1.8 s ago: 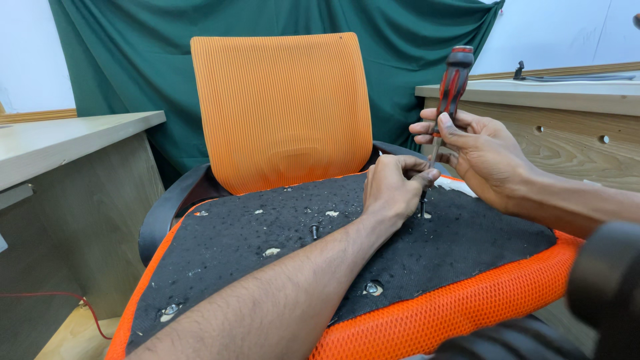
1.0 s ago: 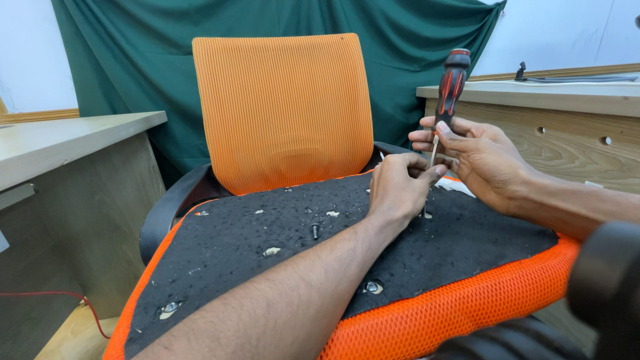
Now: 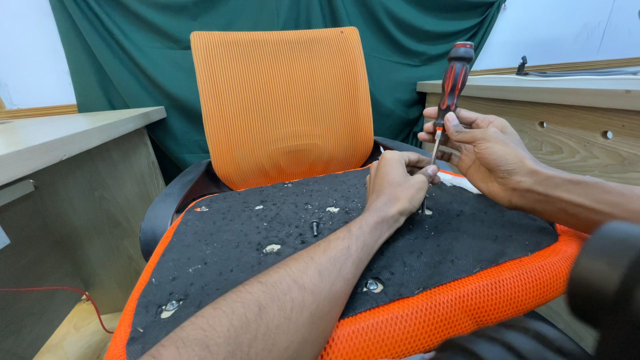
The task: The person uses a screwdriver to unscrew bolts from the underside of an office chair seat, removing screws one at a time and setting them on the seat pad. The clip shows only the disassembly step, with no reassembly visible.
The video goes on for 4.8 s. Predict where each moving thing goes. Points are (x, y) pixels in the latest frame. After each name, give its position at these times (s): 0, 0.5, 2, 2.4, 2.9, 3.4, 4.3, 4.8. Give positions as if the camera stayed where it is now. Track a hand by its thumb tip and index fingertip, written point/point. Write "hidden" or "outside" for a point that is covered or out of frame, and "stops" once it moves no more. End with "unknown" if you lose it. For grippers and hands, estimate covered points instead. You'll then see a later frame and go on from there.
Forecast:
red and black screwdriver: (444, 112) (443, 111) (444, 112) (443, 109) (452, 112) (472, 105) (468, 135) (491, 126)
black bolt: (424, 203) (424, 201) (422, 203) (421, 202) (417, 203) (416, 201) (408, 212) (404, 218)
left hand: (435, 169)/(435, 167) (437, 170)/(430, 166) (435, 169)/(433, 169) (429, 170)/(428, 170) (433, 188)/(421, 179) (424, 197)/(408, 194) (393, 204)/(393, 200) (373, 178)/(371, 176)
right hand: (446, 115)/(426, 114) (443, 117)/(426, 112) (442, 118)/(427, 119) (441, 117)/(423, 114) (446, 118)/(429, 113) (468, 103)/(450, 104) (448, 134)/(440, 137) (464, 113)/(469, 132)

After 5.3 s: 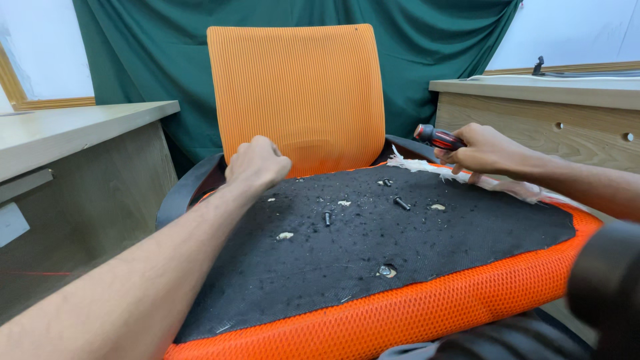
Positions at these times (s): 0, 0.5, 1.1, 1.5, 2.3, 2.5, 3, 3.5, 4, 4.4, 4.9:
red and black screwdriver: (462, 148) (463, 157) (461, 156) (467, 152) (383, 94) (356, 84) (317, 119) (316, 119) (315, 126) stops
orange and black seat cushion: (355, 250) (356, 248) (355, 248) (354, 252) (355, 243) (359, 245) (363, 245) (372, 252) (361, 247) stops
black bolt: (299, 179) (299, 179) (299, 179) (299, 179) (299, 179) (299, 179) (299, 179) (299, 179) (299, 179) (301, 165) (299, 164)
left hand: (277, 165)/(277, 161) (217, 194)/(201, 188) (211, 199)/(196, 209) (200, 200)/(191, 200) (293, 176)/(289, 174) (303, 182)/(300, 181) (295, 178)/(287, 178) (275, 176)/(287, 178) (299, 175)/(304, 172) (308, 176)/(302, 172) (308, 177)/(303, 172)
right hand: (436, 154)/(442, 156) (450, 167)/(461, 166) (452, 169)/(462, 164) (466, 169)/(470, 170) (366, 92)/(367, 100) (349, 74)/(350, 88) (305, 117)/(310, 122) (308, 111)/(315, 120) (306, 121)/(315, 128) (301, 121)/(313, 123) (296, 124)/(312, 127)

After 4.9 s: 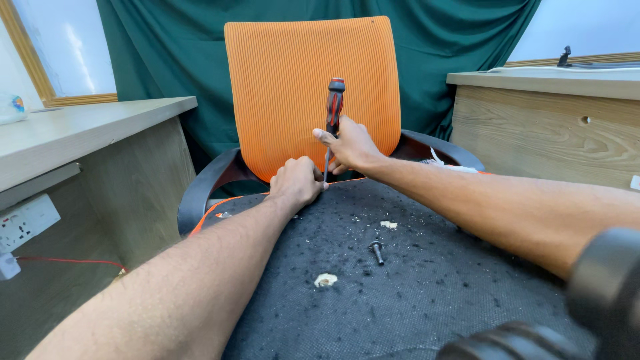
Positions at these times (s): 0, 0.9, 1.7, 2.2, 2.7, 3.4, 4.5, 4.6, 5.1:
red and black screwdriver: (331, 130) (325, 129) (323, 129) (322, 126) (321, 125) (319, 124) (332, 125) (333, 123) (339, 125)
left hand: (326, 188)/(321, 182) (326, 179)/(320, 173) (323, 181)/(319, 179) (325, 178)/(315, 176) (325, 166)/(321, 169) (326, 168)/(319, 168) (331, 175)/(321, 172) stops
right hand: (315, 131)/(332, 134) (313, 115)/(327, 127) (319, 121)/(321, 125) (313, 122)/(319, 125) (320, 117)/(318, 124) (317, 122)/(321, 122) (315, 96)/(335, 109) (319, 85)/(337, 103) (337, 93)/(351, 110)

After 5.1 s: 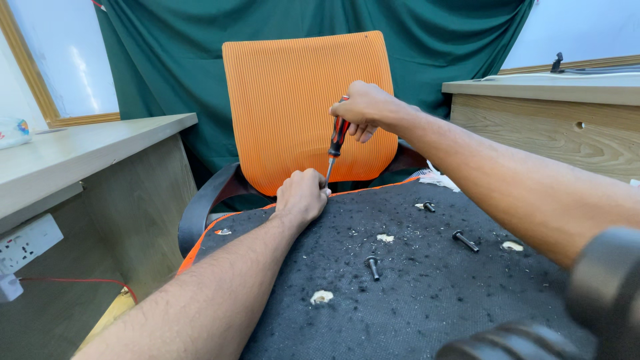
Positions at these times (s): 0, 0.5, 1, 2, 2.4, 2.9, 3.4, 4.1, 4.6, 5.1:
left hand: (328, 192)/(324, 189) (335, 178)/(318, 194) (313, 189)/(324, 191) (308, 188)/(326, 179) (307, 189)/(325, 181) (306, 189)/(325, 183) (305, 188)/(323, 183) (306, 189)/(321, 186) (305, 187)/(321, 183) (310, 186)/(324, 180)
right hand: (333, 110)/(348, 126) (327, 119)/(346, 121) (326, 113)/(344, 120) (327, 115)/(345, 125) (326, 107)/(346, 117) (329, 116)/(355, 127) (325, 114)/(355, 126) (320, 116)/(326, 115) (327, 118)/(333, 120) (331, 115)/(336, 116)

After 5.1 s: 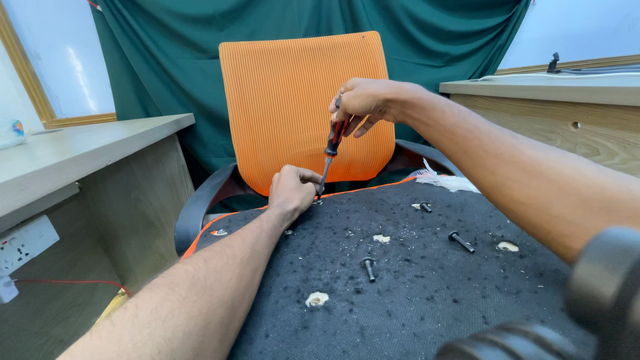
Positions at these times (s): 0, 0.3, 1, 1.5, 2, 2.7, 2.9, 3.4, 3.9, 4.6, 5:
left hand: (308, 186)/(322, 181) (311, 187)/(322, 182) (304, 184)/(317, 188) (305, 185)/(318, 185) (305, 186)/(318, 187) (304, 185)/(317, 188) (305, 185)/(317, 188) (306, 185)/(318, 187) (313, 185)/(320, 188) (316, 194)/(321, 192) (315, 196)/(319, 195)
right hand: (328, 116)/(334, 117) (326, 110)/(343, 121) (322, 123)/(328, 119) (322, 126)/(327, 116) (322, 119)/(321, 117) (320, 117)/(336, 116) (324, 121)/(330, 116) (323, 120)/(326, 115) (322, 119)/(332, 116) (325, 112)/(341, 123) (325, 114)/(342, 128)

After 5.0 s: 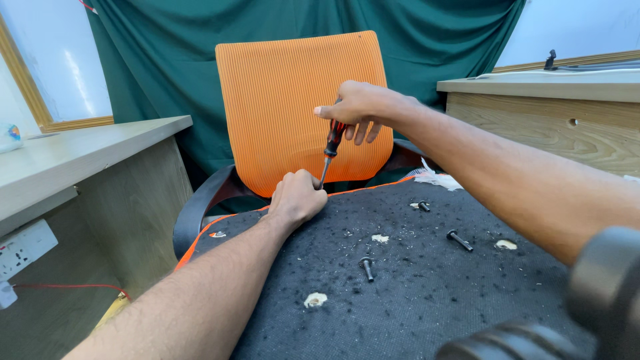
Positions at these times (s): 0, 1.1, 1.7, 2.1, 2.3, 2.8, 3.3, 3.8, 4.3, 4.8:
right hand: (323, 114)/(341, 129) (325, 116)/(334, 120) (317, 117)/(319, 116) (323, 119)/(320, 117) (330, 118)/(349, 124) (330, 117)/(354, 125) (326, 113)/(342, 127) (327, 113)/(352, 126) (329, 115)/(344, 122) (334, 119)/(336, 113)

